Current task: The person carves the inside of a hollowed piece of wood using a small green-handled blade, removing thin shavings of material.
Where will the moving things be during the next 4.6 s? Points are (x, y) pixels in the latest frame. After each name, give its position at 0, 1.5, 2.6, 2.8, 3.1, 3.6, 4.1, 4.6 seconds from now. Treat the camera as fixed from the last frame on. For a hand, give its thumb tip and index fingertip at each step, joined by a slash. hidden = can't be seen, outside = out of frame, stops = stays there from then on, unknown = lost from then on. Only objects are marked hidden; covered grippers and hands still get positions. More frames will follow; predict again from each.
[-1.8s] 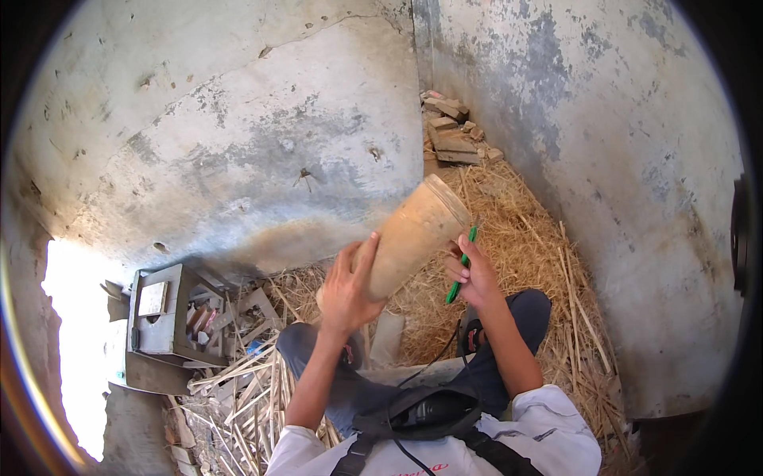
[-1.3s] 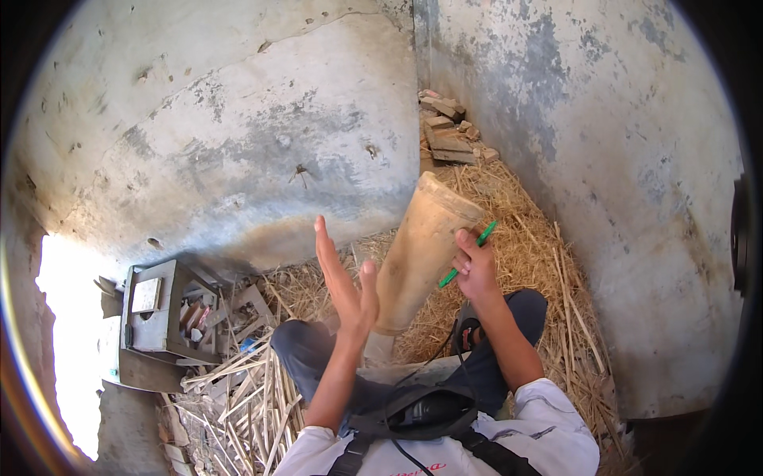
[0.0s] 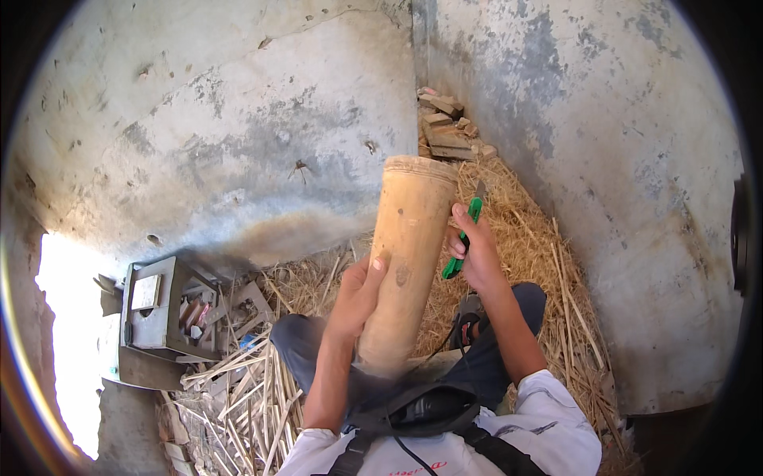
split hollow bamboo piece: (405, 262) (395, 259) (388, 270) (385, 270) (387, 271) (383, 269) (382, 266) (384, 273)
green utility knife: (464, 236) (430, 262) (441, 230) (446, 222) (432, 240) (427, 258) (426, 252) (450, 218)
left hand: (382, 257)/(396, 256) (412, 291)/(376, 281) (399, 294)/(368, 285) (398, 294)/(368, 283) (400, 298)/(369, 286) (394, 292)/(370, 280) (394, 292)/(366, 284) (396, 300)/(370, 290)
right hand: (460, 207)/(447, 213) (420, 267)/(421, 247) (424, 239)/(427, 223) (424, 239)/(426, 225) (422, 237)/(425, 221) (410, 259)/(411, 242) (404, 265)/(404, 248) (431, 219)/(434, 205)

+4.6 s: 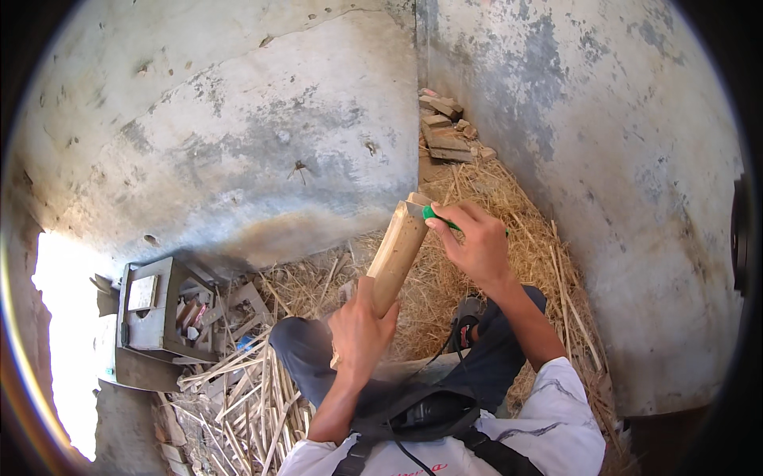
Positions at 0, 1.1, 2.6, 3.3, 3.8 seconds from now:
split hollow bamboo piece: (385, 277) (394, 240) (388, 252) stops
green utility knife: (453, 223) (452, 183) (421, 232) (430, 209) (427, 220)
left hand: (397, 304)/(371, 294) (354, 224)/(422, 232) (386, 277)/(395, 272) (389, 275)/(394, 261) (390, 274)/(394, 259)
right hand: (434, 223)/(437, 209) (431, 162)/(431, 148) (415, 238)/(417, 229) (423, 213)/(422, 201) (419, 225)/(418, 215)

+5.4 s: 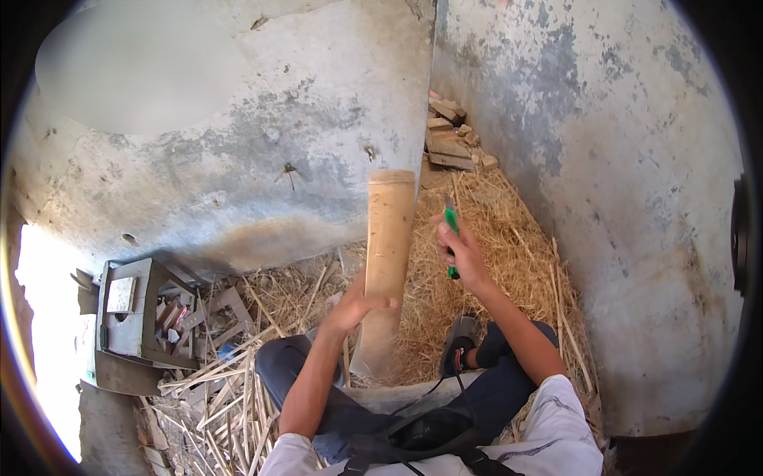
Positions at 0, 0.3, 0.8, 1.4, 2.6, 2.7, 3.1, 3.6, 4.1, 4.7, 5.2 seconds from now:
split hollow bamboo piece: (385, 271) (319, 249) (324, 268) (368, 276) (388, 269) (395, 270) (403, 260) (366, 251) (378, 263) stops
green utility knife: (452, 239) (442, 251) (431, 263) (453, 242) (448, 248) (445, 252) (450, 241) (418, 294) (432, 259) (425, 280) (416, 294)
left hand: (393, 303)/(385, 262) (383, 282)/(353, 238) (391, 281)/(345, 232) (358, 254)/(382, 237) (390, 300)/(391, 266) (394, 295)/(391, 267) (376, 257)/(376, 255) (334, 239)/(368, 242) (345, 248)/(380, 252) (348, 248)/(373, 255) (346, 249)/(373, 253)
right hand: (441, 226)/(431, 224) (421, 239)/(418, 238) (430, 237)/(417, 250) (458, 213)/(446, 223) (435, 232)/(422, 230) (434, 231)/(425, 238) (437, 221)/(433, 234) (406, 301)/(411, 287) (415, 274)/(422, 259) (408, 288)/(414, 271) (403, 304)/(409, 289)

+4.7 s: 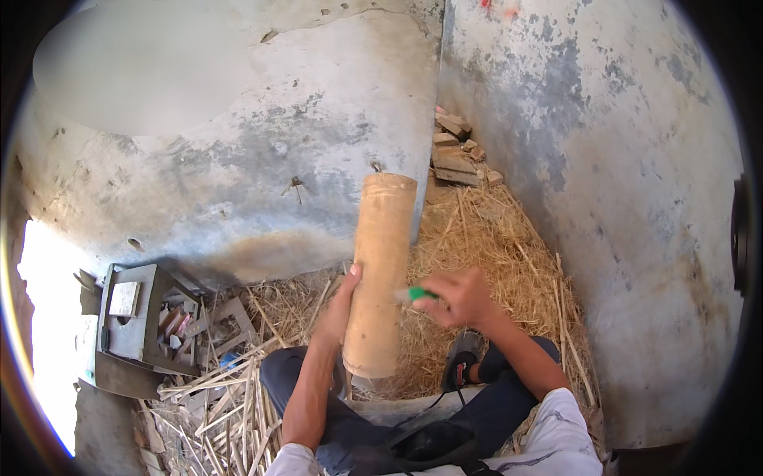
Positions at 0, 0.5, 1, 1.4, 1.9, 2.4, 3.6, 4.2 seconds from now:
green utility knife: (429, 295) (420, 309) (442, 268) (422, 315) (430, 293) (439, 270) (486, 221) (446, 255)
left hand: (354, 263)/(379, 270) (352, 263)/(379, 268) (357, 267)/(385, 273) (344, 258)/(380, 269) (348, 262)/(386, 280) (355, 263)/(391, 293) (364, 264)/(386, 268) (353, 262)/(383, 266)
right hand: (412, 303)/(419, 287) (407, 319)/(414, 304) (421, 285)/(430, 275) (407, 328)/(415, 310) (409, 307)/(418, 291) (422, 277)/(431, 263) (476, 222)/(476, 224) (428, 267)/(434, 260)

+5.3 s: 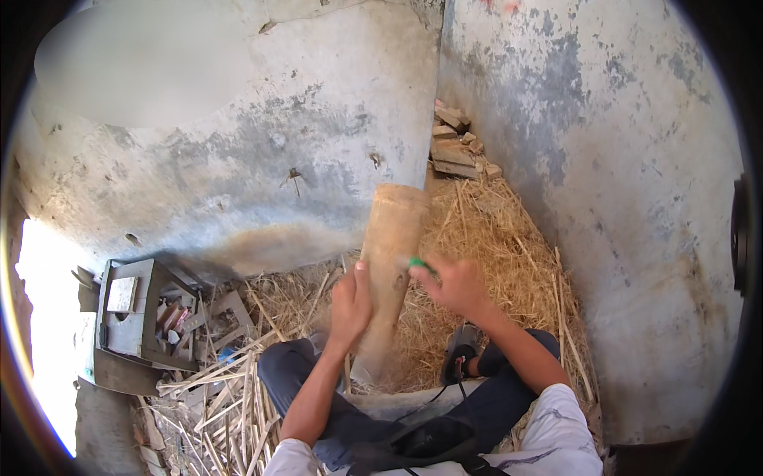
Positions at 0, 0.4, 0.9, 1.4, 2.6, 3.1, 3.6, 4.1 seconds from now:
split hollow bamboo piece: (386, 276) (388, 277) (393, 282) (394, 281) (398, 286) (395, 286) (391, 275) (389, 259)
green utility knife: (427, 268) (426, 268) (445, 239) (448, 233) (437, 255) (437, 255) (474, 232) (436, 263)
left hand: (360, 264)/(366, 277) (363, 266)/(368, 276) (381, 274)/(371, 285) (388, 277)/(373, 284) (385, 280)/(374, 288) (378, 277)/(372, 291) (374, 267)/(385, 270) (355, 261)/(376, 253)
right hand: (414, 273)/(426, 267) (414, 270)/(424, 262) (431, 243)/(442, 240) (431, 243)/(443, 239) (428, 248)/(439, 243) (428, 250)/(438, 245) (458, 222)/(450, 220) (419, 255)/(409, 250)

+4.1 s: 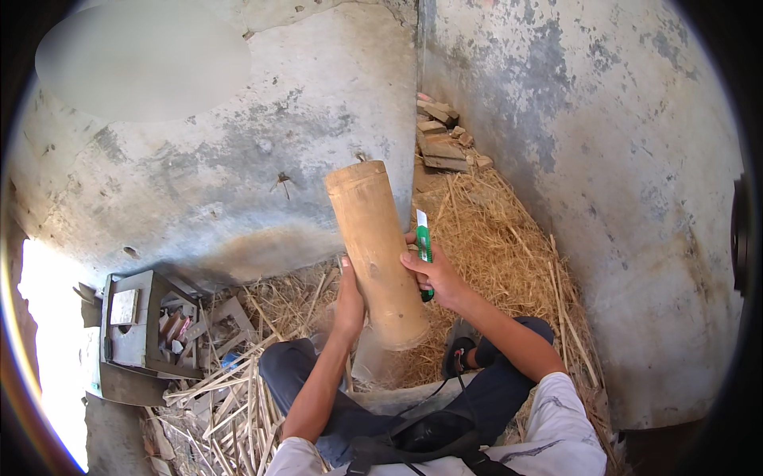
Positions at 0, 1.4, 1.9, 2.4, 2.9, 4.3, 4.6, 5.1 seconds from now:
split hollow bamboo piece: (378, 255) (427, 217) (414, 226) (375, 228) (374, 236) (385, 240) (378, 243) (376, 244)
green utility knife: (424, 256) (435, 258) (429, 261) (408, 256) (418, 236) (404, 260) (431, 219) (417, 241)
left hand: (344, 258)/(366, 250) (383, 308)/(381, 249) (380, 274)/(368, 270) (339, 272)/(343, 274) (333, 279)/(344, 277) (353, 292)/(354, 290) (368, 292)/(354, 290) (372, 299)/(357, 295)
right hand: (406, 248)/(397, 245) (441, 228)/(414, 219) (429, 223)/(420, 233) (406, 254)/(410, 239) (402, 246)/(409, 238) (399, 256)/(407, 252) (417, 225)/(424, 229) (408, 246)/(414, 245)

